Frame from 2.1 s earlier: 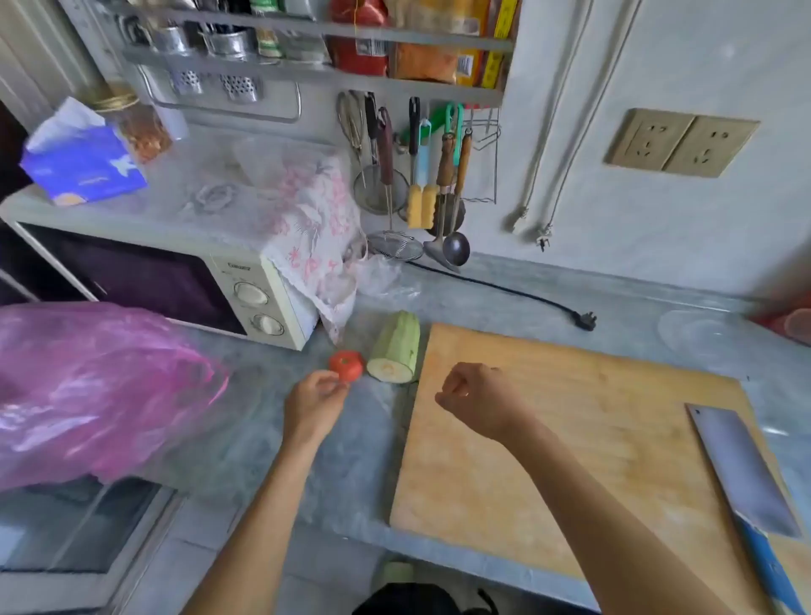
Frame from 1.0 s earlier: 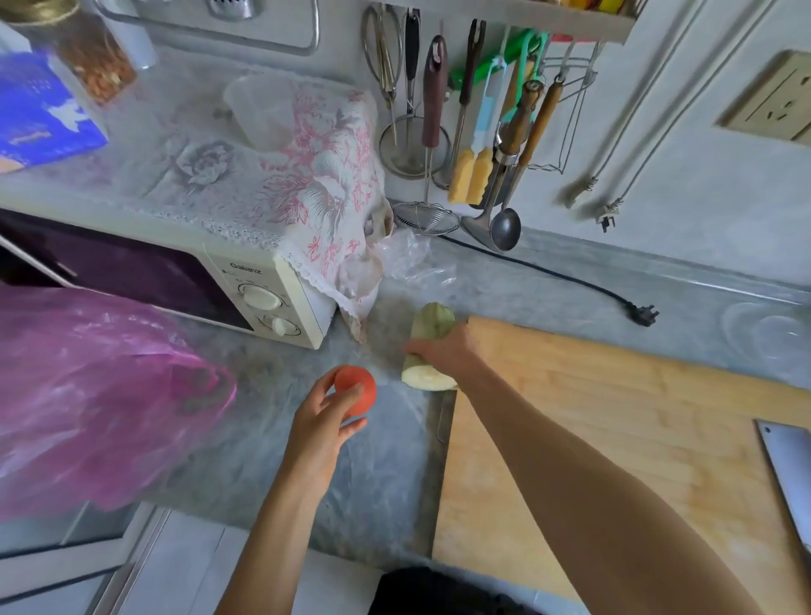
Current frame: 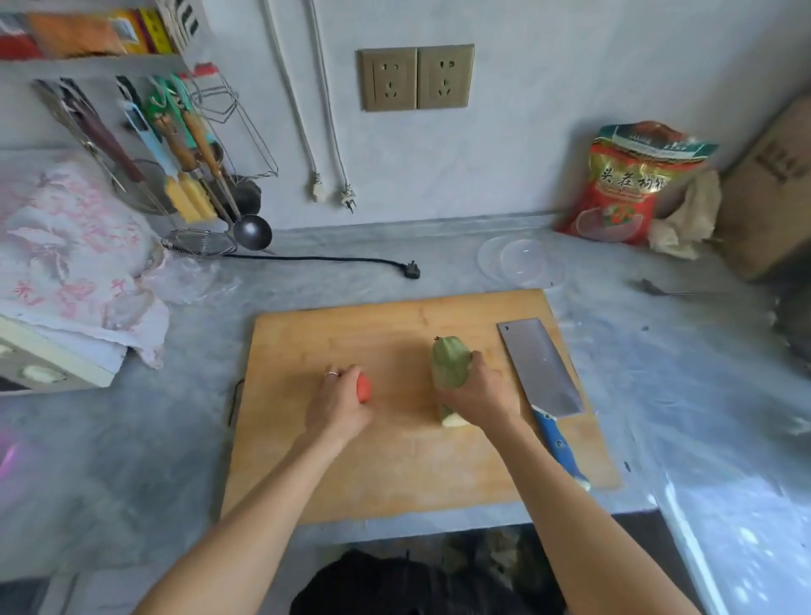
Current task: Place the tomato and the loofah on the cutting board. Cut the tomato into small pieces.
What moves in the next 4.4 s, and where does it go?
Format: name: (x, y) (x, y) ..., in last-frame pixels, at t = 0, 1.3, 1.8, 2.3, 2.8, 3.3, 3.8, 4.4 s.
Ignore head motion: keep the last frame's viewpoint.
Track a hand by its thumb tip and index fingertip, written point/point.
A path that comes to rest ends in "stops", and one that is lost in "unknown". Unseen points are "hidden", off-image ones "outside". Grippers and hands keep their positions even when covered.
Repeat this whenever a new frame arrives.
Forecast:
red tomato: (361, 388) (354, 393) (354, 393) (354, 393) (354, 393) (353, 390) (477, 373) (475, 373)
green loofah piece: (452, 378) (466, 384) (460, 378) (377, 325) (320, 349) stops
blue-handled cleaver: (544, 380) (525, 355) (500, 336) (465, 319) (390, 327) (419, 343) (510, 355) (522, 370)
left hand: (365, 406)/(362, 373) (465, 374)/(434, 374) (474, 366)/(444, 358) (384, 301)/(366, 320) (327, 314)/(298, 350) (377, 399)/(351, 383) (496, 394)/(480, 358) (471, 375)/(467, 357)
right hand: (438, 394)/(468, 365) (548, 409)/(553, 411) (525, 380)/(537, 392) (493, 361)/(507, 369) (418, 367)/(437, 369) (442, 384)/(459, 389) (539, 391)/(551, 417) (560, 387)/(543, 424)

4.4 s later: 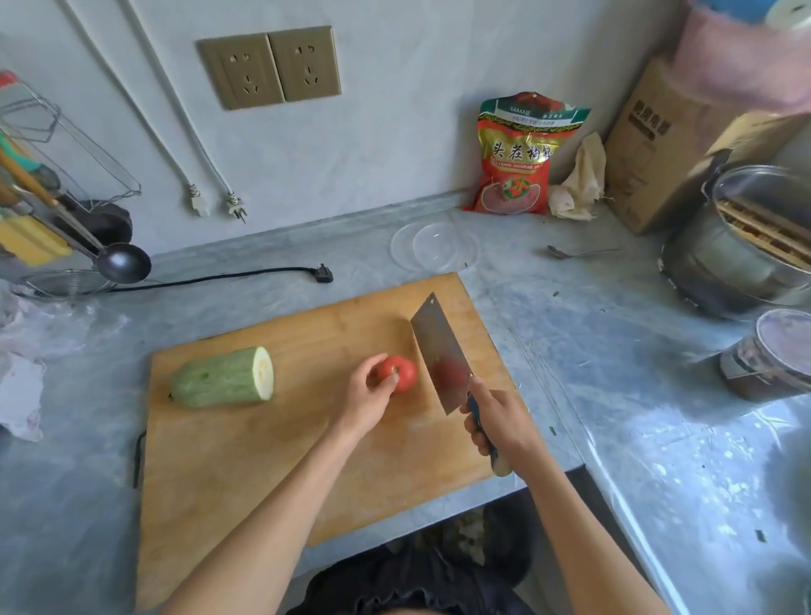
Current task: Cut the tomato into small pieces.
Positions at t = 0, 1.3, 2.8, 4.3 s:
blue-handled cleaver: (445, 359) (391, 365) (382, 348) (387, 355)
left hand: (393, 376)/(389, 356) (398, 385)/(394, 374) (397, 383)/(397, 373) (399, 379)/(394, 363)
right hand: (475, 375)/(464, 414) (422, 400)/(444, 440) (408, 378)/(422, 415) (415, 393)/(429, 426)

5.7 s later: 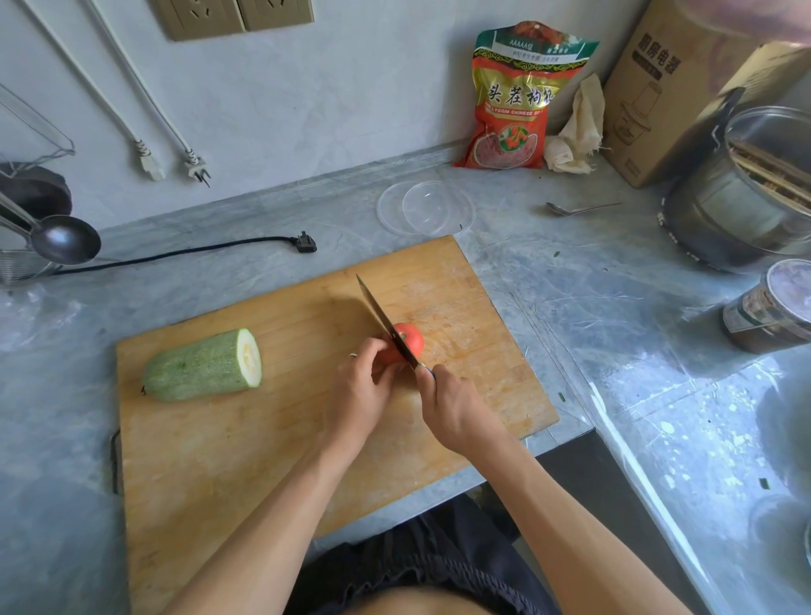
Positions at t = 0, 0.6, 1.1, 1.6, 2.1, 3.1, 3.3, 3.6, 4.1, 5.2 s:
red tomato: (402, 344) (387, 357) (382, 363) (379, 374) (370, 368) (381, 374) (381, 374) (381, 374) (381, 374) (370, 388)
blue-handled cleaver: (390, 328) (388, 327) (381, 317) (396, 335) (399, 337) (454, 317) (455, 316) (459, 318) (463, 316) (409, 341)
left hand: (397, 364)/(395, 349) (390, 373)/(384, 356) (380, 386)/(363, 351) (385, 392)/(370, 352) (384, 381)/(364, 357) (407, 342)/(419, 306) (427, 351)/(422, 316) (433, 327)/(427, 321) (429, 347)/(425, 313) (365, 416)/(363, 396)
right hand: (420, 364)/(430, 394) (417, 365)/(424, 384) (409, 357)/(423, 381) (424, 376)/(437, 409) (427, 375)/(439, 410) (483, 356)/(474, 397) (482, 350)/(471, 388) (485, 348)/(475, 389) (490, 350)/(480, 390) (444, 379)/(442, 419)

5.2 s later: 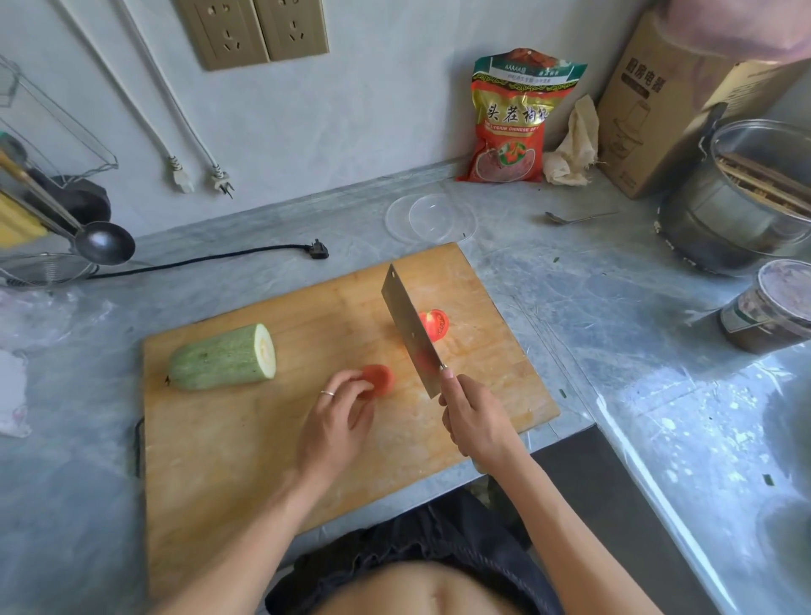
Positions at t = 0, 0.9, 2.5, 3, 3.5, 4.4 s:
red tomato: (376, 379) (385, 364) (376, 353) stops
blue-handled cleaver: (413, 332) (391, 345) (397, 326) (384, 337) (376, 336) (385, 337)
left hand: (371, 407)/(370, 387) (388, 371)/(388, 362) (362, 331)/(365, 353) unknown
right hand: (445, 366)/(445, 407) (443, 393)/(433, 402) (432, 359)/(436, 396) (411, 368)/(421, 401) (404, 366)/(416, 398) (414, 360)/(430, 397)

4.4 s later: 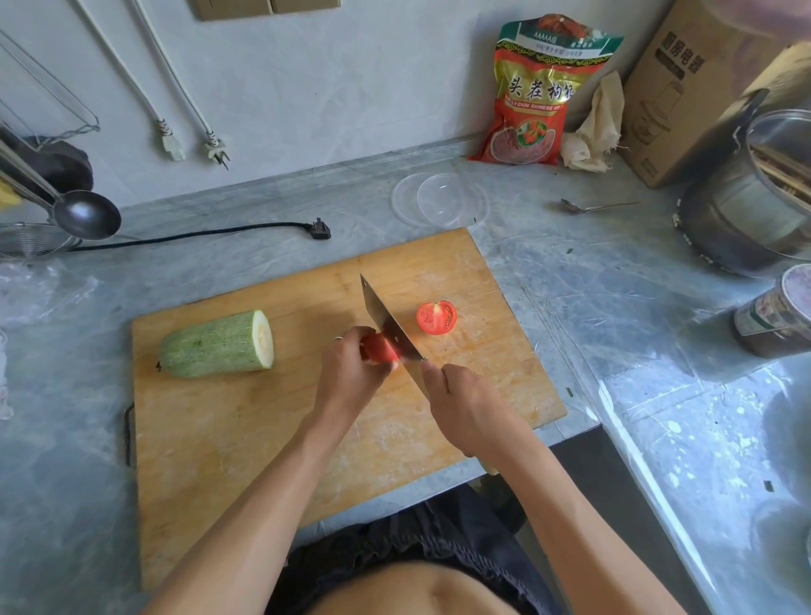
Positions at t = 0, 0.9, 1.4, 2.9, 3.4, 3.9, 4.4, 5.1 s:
blue-handled cleaver: (394, 332) (381, 326) (384, 332) (383, 334) (375, 320) (375, 318) (397, 308) (475, 305)
left hand: (394, 360)/(386, 344) (397, 360)/(396, 351) (399, 359)/(393, 352) (401, 361)/(387, 341) (399, 363)/(384, 344) (394, 373)/(385, 354) (389, 371)/(362, 332) (432, 329)/(437, 315)
right hand: (424, 359)/(439, 397) (413, 361)/(429, 396) (417, 370)/(431, 403) (416, 381)/(434, 409) (402, 362)/(415, 381) (403, 355)/(412, 376) (425, 356)/(430, 383) (503, 342)/(498, 384)

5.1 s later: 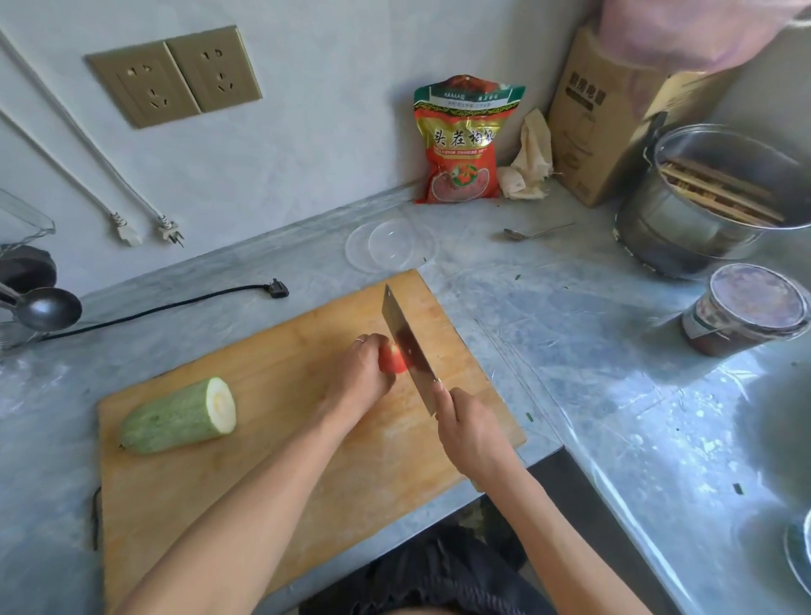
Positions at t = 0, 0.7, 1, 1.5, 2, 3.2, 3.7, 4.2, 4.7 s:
blue-handled cleaver: (411, 349) (390, 343) (394, 339) (399, 336) (395, 342) (400, 347) (392, 343) (395, 341) (403, 340)
red tomato half: (393, 359) (400, 356) (406, 355) (409, 352) (406, 350) (400, 359) (390, 365) stops
left hand: (385, 372)/(389, 358) (391, 370)/(389, 363) (398, 372)/(393, 361) (402, 365)/(402, 362) (396, 364)/(394, 359) (396, 366)/(382, 361) (387, 367)/(374, 364) (391, 371)/(383, 361) (394, 370)/(383, 358)
right hand: (439, 381)/(442, 422) (424, 374)/(442, 408) (428, 373)/(446, 406) (433, 368)/(453, 400) (427, 374)/(445, 402) (427, 383)/(438, 407) (417, 383)/(433, 402) (421, 382)/(436, 407) (431, 371)/(431, 406)

